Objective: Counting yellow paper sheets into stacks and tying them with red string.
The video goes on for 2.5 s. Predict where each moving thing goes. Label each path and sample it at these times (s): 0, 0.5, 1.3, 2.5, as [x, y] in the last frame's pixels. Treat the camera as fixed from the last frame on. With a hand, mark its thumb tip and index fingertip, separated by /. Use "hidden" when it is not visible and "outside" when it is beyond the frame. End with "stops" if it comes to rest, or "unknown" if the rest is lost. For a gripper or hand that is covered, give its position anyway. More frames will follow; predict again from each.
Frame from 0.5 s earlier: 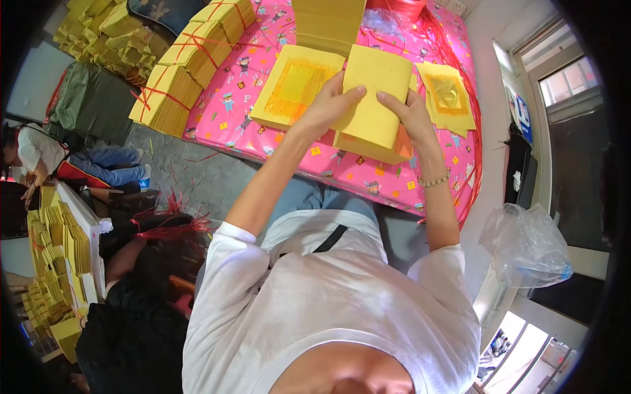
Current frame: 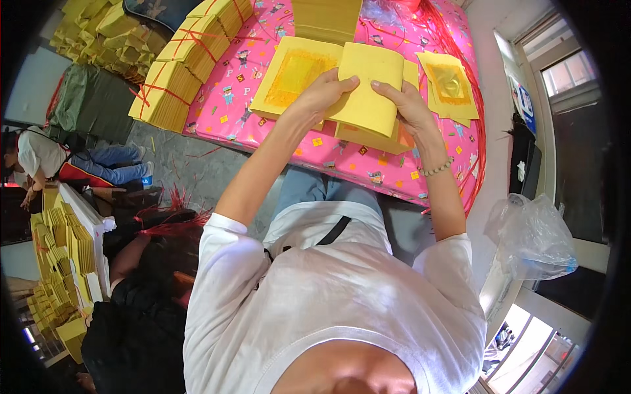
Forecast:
bunch of plain yellow paper sheets: [367, 89] [363, 103] [303, 100] [214, 123]
left hand: [359, 78]/[362, 77] [354, 96]/[356, 84] [291, 96]/[290, 80] [205, 128]/[206, 121]
right hand: [376, 81]/[371, 78] [393, 74]/[383, 77] [327, 111]/[323, 117] [311, 114]/[314, 98]

